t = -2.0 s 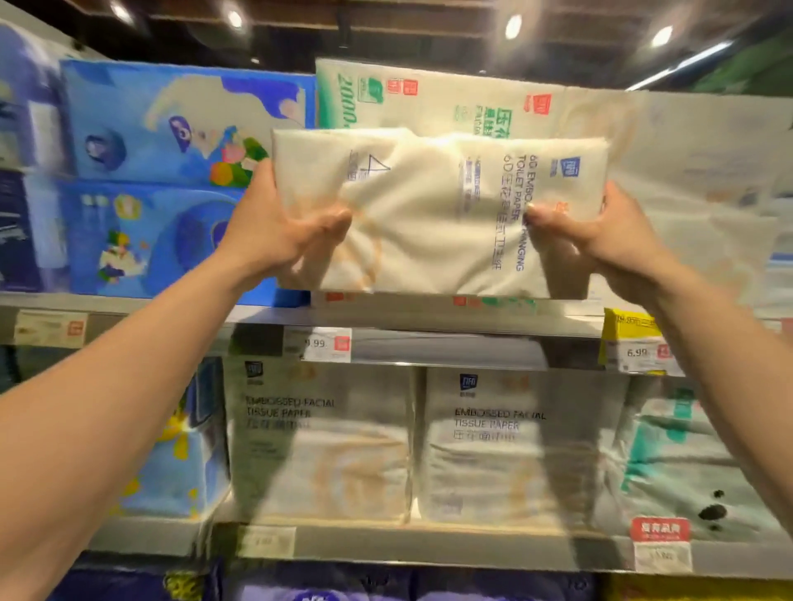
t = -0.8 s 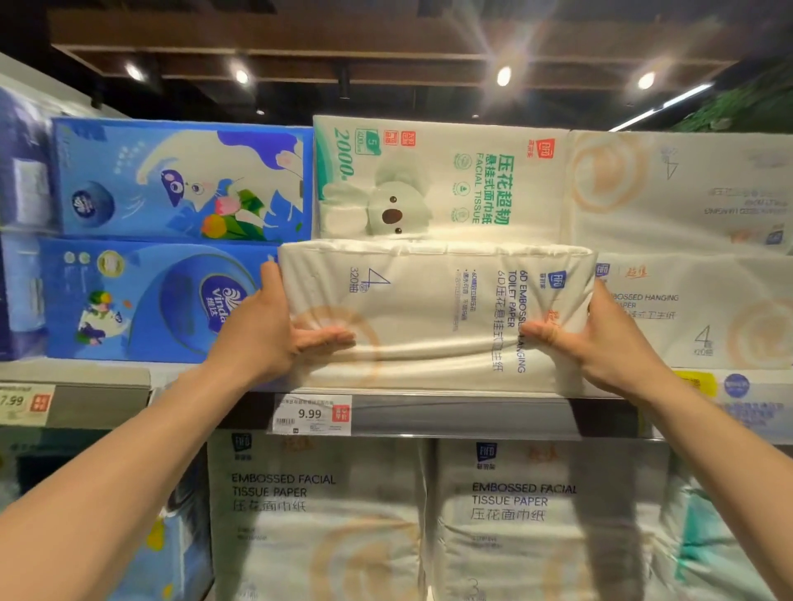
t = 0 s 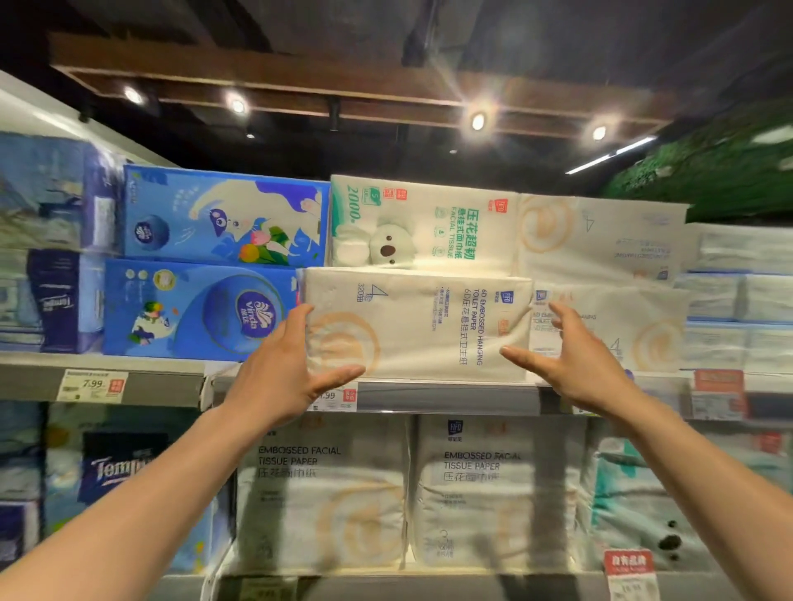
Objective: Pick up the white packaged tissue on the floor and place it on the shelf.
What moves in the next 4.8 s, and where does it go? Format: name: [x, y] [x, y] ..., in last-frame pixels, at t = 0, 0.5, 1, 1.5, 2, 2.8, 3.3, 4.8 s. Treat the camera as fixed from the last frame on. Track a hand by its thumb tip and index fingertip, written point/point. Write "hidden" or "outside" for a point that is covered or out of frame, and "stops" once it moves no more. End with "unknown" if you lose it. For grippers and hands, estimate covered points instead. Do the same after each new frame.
white toilet paper pack with orange swirl: [416, 327] [416, 327] [410, 329] [549, 327] [642, 340] [705, 350] [705, 350] hidden
left hand: [363, 370]/[314, 307] [367, 348]/[292, 307] [337, 335]/[306, 316] [506, 327]/[445, 307] [606, 330]/[530, 312] [692, 372]/[592, 324] outside unknown
right hand: [503, 352]/[545, 300] [575, 340]/[615, 304] [484, 314]/[506, 319] [623, 315]/[626, 315] [708, 322]/[703, 324] outside outside unknown

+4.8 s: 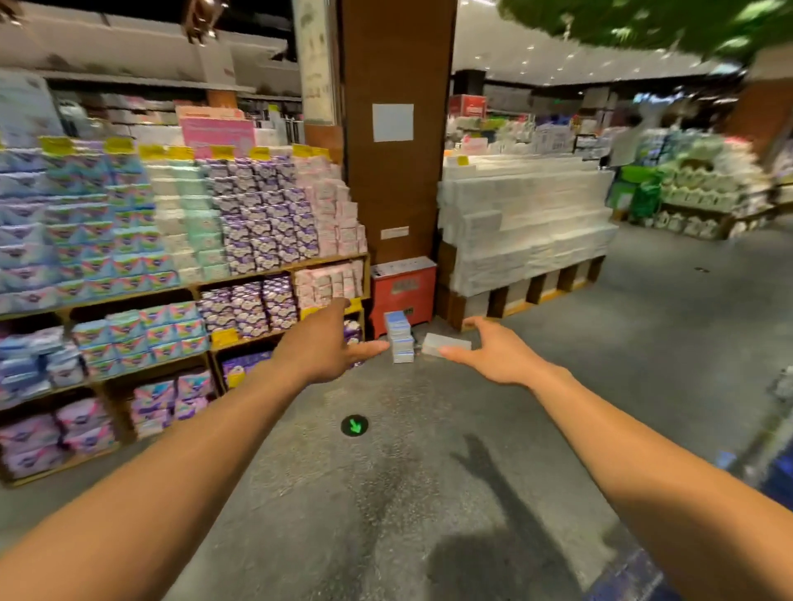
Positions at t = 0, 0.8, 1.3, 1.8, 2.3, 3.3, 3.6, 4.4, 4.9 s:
white toilet paper pack with orange swirl: [446, 346] [446, 346] [446, 346] [446, 346] [446, 346] [446, 344] [450, 319] [443, 218] [407, 205]
left hand: [392, 342]/[348, 298] [428, 248]/[416, 240] [445, 239]/[436, 237] [443, 246]/[437, 246] [442, 289]/[436, 289] [435, 338]/[427, 341] [437, 313]/[432, 316] [425, 214]/[421, 217] [392, 203]/[384, 210]
right hand: [435, 348]/[464, 317] [446, 250]/[463, 250] [461, 241]/[474, 246] [459, 246]/[469, 252] [457, 290]/[464, 297] [457, 342]/[462, 345] [462, 315]/[467, 321] [456, 214]/[460, 219] [413, 200]/[411, 202]

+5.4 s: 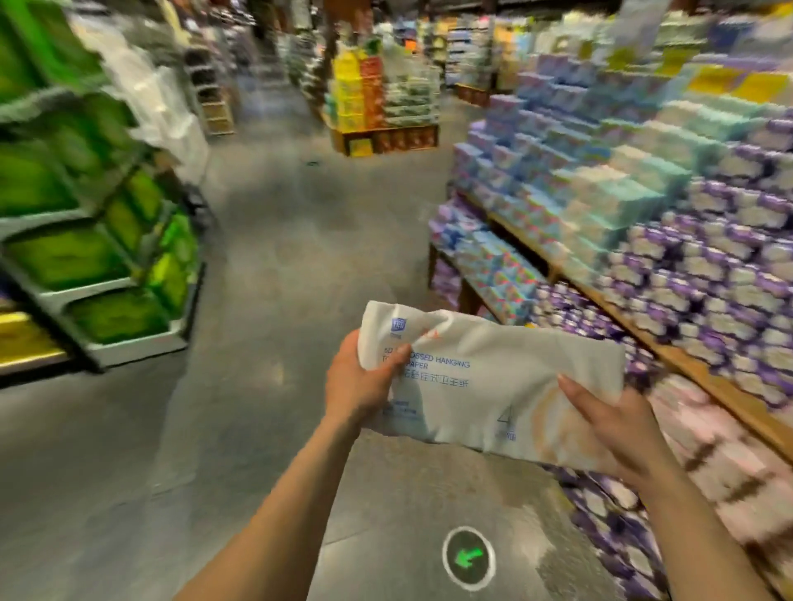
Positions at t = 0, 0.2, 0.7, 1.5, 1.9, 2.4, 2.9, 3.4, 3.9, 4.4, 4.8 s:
white toilet paper pack with orange swirl: [491, 387] [356, 341] [125, 260] outside outside outside outside outside outside outside outside
left hand: [408, 348]/[385, 335] [276, 323]/[252, 319] [31, 265]/[5, 280] outside outside outside outside outside outside outside outside
right hand: [562, 386]/[564, 384] [416, 330]/[419, 332] [172, 229]/[177, 229] outside outside outside outside outside outside outside outside

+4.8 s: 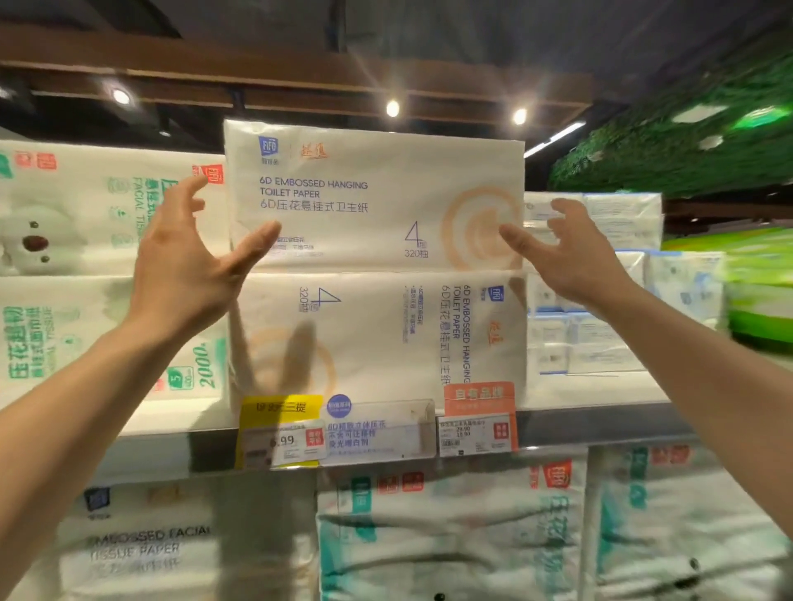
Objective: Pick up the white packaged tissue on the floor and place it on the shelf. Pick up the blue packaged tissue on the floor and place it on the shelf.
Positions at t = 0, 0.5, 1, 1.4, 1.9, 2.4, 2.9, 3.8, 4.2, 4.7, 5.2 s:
left hand: [275, 224]/[203, 176] [586, 283]/[507, 212] unknown
right hand: [500, 226]/[550, 200] [747, 296]/[749, 270] unknown

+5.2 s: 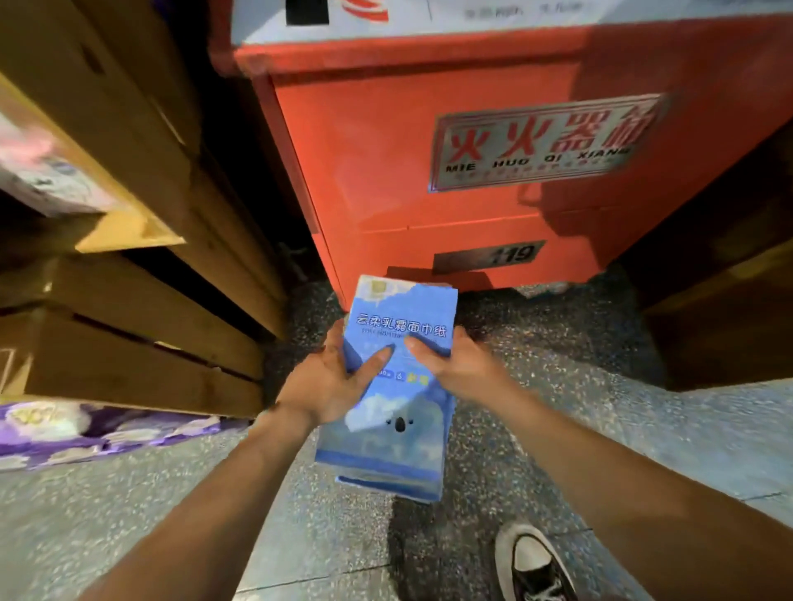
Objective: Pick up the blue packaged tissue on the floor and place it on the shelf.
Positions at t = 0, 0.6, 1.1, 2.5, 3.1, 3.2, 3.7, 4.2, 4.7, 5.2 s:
blue koala tissue pack: [392, 378] [416, 351] hidden hidden hidden hidden hidden hidden hidden hidden
left hand: [390, 355]/[350, 331] [391, 278]/[336, 246] unknown
right hand: [401, 338]/[421, 341] [436, 273]/[435, 274] unknown

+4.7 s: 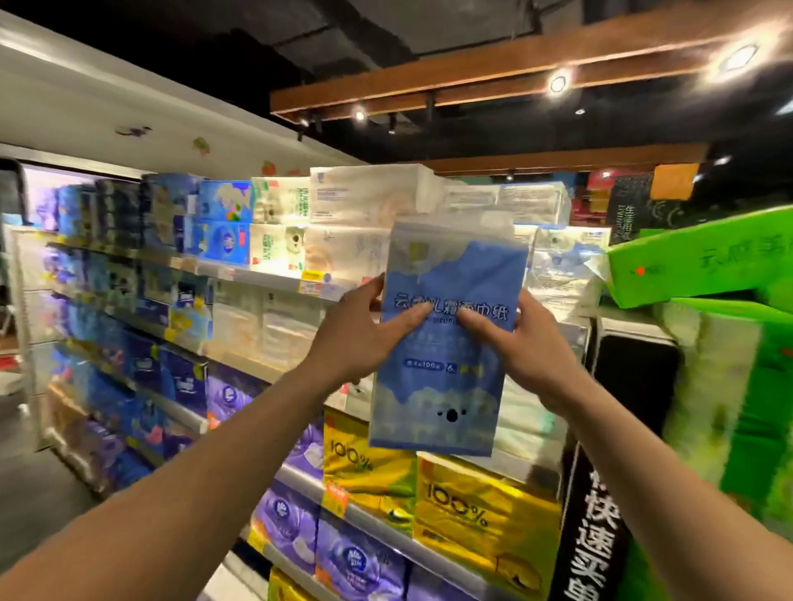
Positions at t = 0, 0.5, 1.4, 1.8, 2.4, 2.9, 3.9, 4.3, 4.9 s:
blue koala tissue pack: [446, 337] [443, 235] [437, 242] [428, 244] [420, 232] hidden hidden hidden hidden
left hand: [432, 304]/[419, 289] [432, 214]/[427, 210] [437, 229]/[422, 216] [428, 233]/[416, 200] [450, 270]/[456, 239] [605, 523]/[644, 470] unknown
right hand: [458, 311]/[469, 298] [453, 216]/[458, 213] [455, 226]/[466, 226] [438, 235]/[458, 232] [464, 272]/[501, 256] [637, 510]/[735, 477] unknown

